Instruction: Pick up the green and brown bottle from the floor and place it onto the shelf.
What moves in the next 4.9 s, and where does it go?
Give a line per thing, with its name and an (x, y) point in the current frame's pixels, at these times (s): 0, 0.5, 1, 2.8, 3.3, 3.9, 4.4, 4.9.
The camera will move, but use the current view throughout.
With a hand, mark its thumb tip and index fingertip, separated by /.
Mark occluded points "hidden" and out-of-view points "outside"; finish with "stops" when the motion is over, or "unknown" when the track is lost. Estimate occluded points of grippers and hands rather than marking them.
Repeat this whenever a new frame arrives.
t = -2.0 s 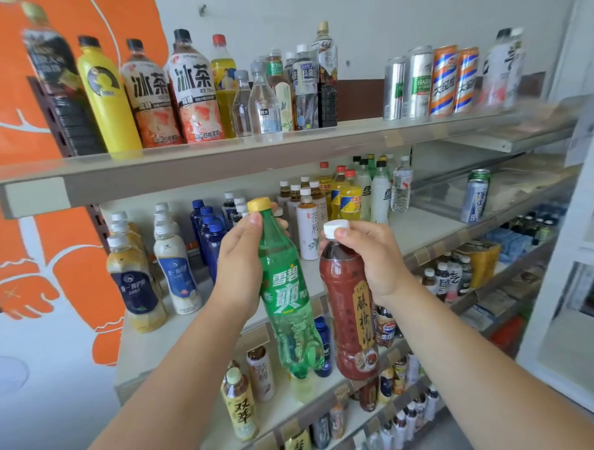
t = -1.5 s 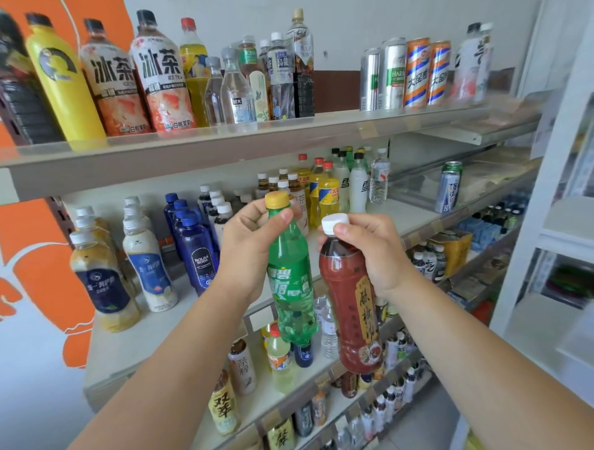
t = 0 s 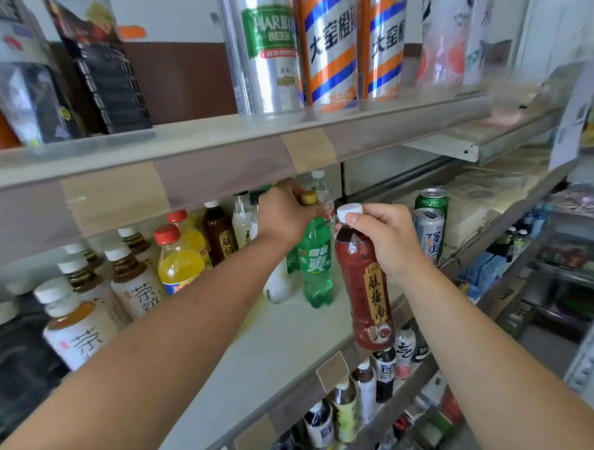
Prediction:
green Sprite bottle with yellow cap: (316, 252) (303, 243) (299, 228) stops
brown plum drink bottle with white cap: (365, 280) (357, 271) (327, 267) hidden hidden (220, 295) hidden hidden
left hand: (330, 201)/(307, 198) (312, 192)/(303, 191) (277, 203)/(293, 184) unknown
right hand: (345, 214)/(340, 226) (345, 210)/(334, 221) (312, 203)/(306, 209) (264, 276)/(266, 281) (254, 272)/(257, 275) (267, 277)/(248, 276) outside outside

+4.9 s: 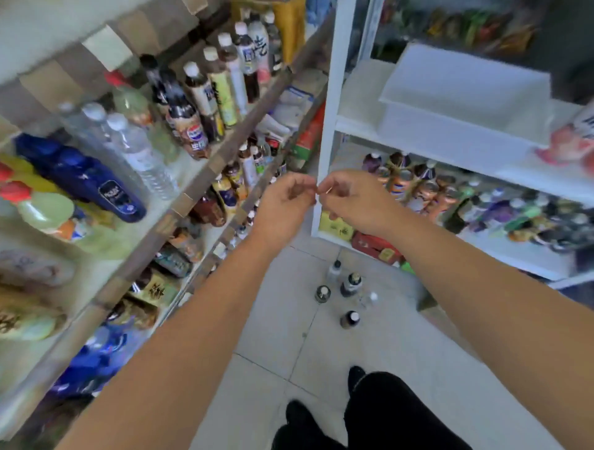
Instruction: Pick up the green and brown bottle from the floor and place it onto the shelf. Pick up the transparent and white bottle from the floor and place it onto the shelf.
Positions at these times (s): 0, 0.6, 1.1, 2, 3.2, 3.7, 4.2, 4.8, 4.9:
clear Forest Soda bottle with black label: (322, 294) (322, 294) (330, 297) (312, 254) outside outside outside outside outside
white Sprite bottle with black cap: (334, 272) (334, 272) (338, 277) (331, 247) outside outside outside outside outside
left hand: (309, 198)/(315, 187) (344, 261)/(347, 258) (334, 291)/(330, 280) (315, 246)/(310, 239) outside outside outside outside outside
right hand: (324, 200)/(319, 197) (361, 277)/(357, 272) (342, 277)/(338, 263) (332, 236)/(330, 228) outside outside outside outside outside

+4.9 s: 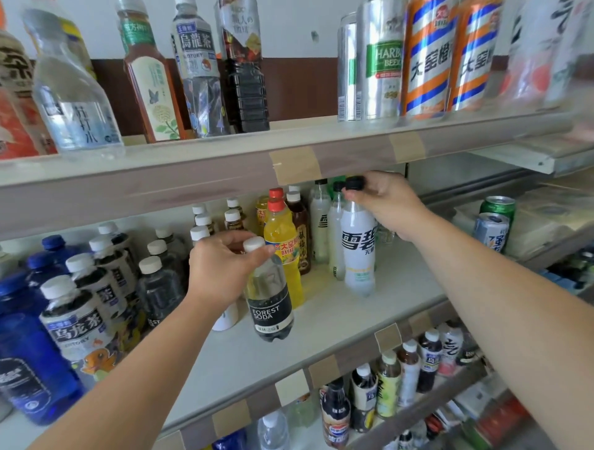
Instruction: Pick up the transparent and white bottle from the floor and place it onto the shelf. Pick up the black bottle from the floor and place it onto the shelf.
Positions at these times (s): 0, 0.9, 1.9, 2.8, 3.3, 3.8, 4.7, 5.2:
clear Forest Soda bottle with black label: (267, 292) (256, 291) (166, 332) (167, 346) stops
left hand: (272, 244)/(258, 235) (258, 251)/(249, 238) (156, 287)/(156, 288) (220, 386)/(234, 373) outside unknown
right hand: (348, 195)/(344, 181) (341, 207)/(355, 186) (239, 274)/(236, 254) (255, 396)/(258, 376) outside unknown

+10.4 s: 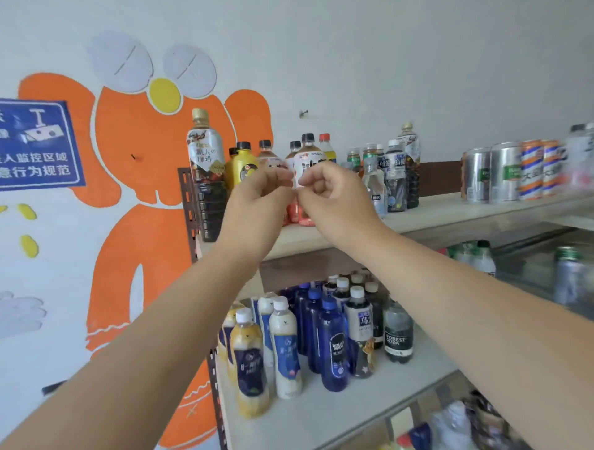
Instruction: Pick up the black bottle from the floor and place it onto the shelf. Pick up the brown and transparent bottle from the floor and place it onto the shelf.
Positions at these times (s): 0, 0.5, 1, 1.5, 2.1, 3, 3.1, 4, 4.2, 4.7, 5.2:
brown plum drink bottle with white cap: hidden hidden outside outside outside outside outside outside outside (585, 396) (506, 408)
clear water bottle with red and white label: hidden hidden outside outside outside outside outside outside outside outside (559, 389)
left hand: (288, 191)/(296, 176) outside unknown
right hand: (299, 191)/(297, 186) outside unknown

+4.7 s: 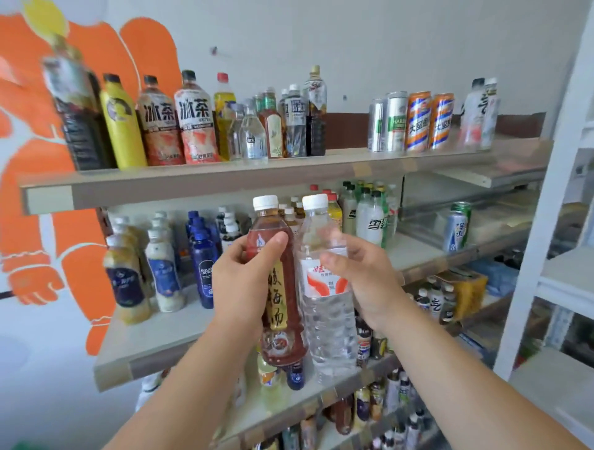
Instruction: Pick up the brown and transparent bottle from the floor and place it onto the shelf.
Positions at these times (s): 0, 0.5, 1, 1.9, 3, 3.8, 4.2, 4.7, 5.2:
brown plum drink bottle with white cap: (276, 283) (239, 295) (245, 326) (222, 354) (254, 320) (254, 331) (240, 324) (227, 352) (239, 370)
clear water bottle with red and white label: (326, 286) (284, 284) (290, 312) (269, 347) (298, 313) (298, 324) (287, 316) (275, 337) (290, 363)
left hand: (285, 237)/(279, 244) (243, 252)/(240, 256) (248, 285)/(245, 286) (232, 311)/(225, 308) (263, 277)/(260, 279) (266, 287)/(260, 289) (250, 280)/(246, 283) (237, 304)/(233, 308) (253, 327)/(247, 329)
right hand: (318, 260)/(315, 242) (277, 263)/(275, 239) (281, 283)/(281, 267) (265, 311)/(256, 297) (297, 278)/(289, 269) (291, 286)/(285, 286) (276, 278)/(272, 277) (261, 299)/(266, 306) (279, 325)/(281, 329)

